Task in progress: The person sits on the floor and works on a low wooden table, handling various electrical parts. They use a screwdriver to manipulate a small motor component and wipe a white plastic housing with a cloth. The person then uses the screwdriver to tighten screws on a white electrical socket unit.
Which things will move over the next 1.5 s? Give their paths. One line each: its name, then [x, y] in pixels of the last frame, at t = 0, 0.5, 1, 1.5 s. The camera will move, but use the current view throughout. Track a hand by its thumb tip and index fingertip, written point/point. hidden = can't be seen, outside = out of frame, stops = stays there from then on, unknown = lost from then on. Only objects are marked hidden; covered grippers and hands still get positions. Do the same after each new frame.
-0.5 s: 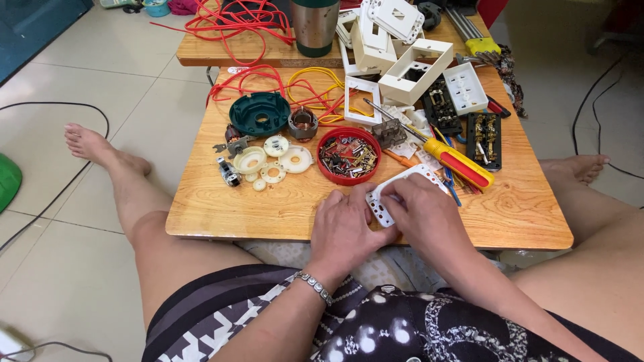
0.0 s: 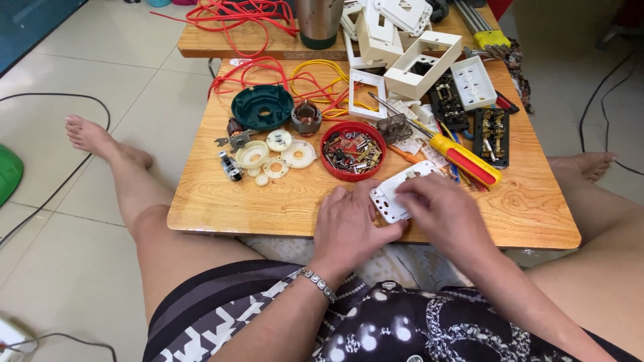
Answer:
right hand: [402, 204]/[399, 194] [421, 210]/[419, 200] [435, 209]/[433, 199] [440, 204]/[437, 194]

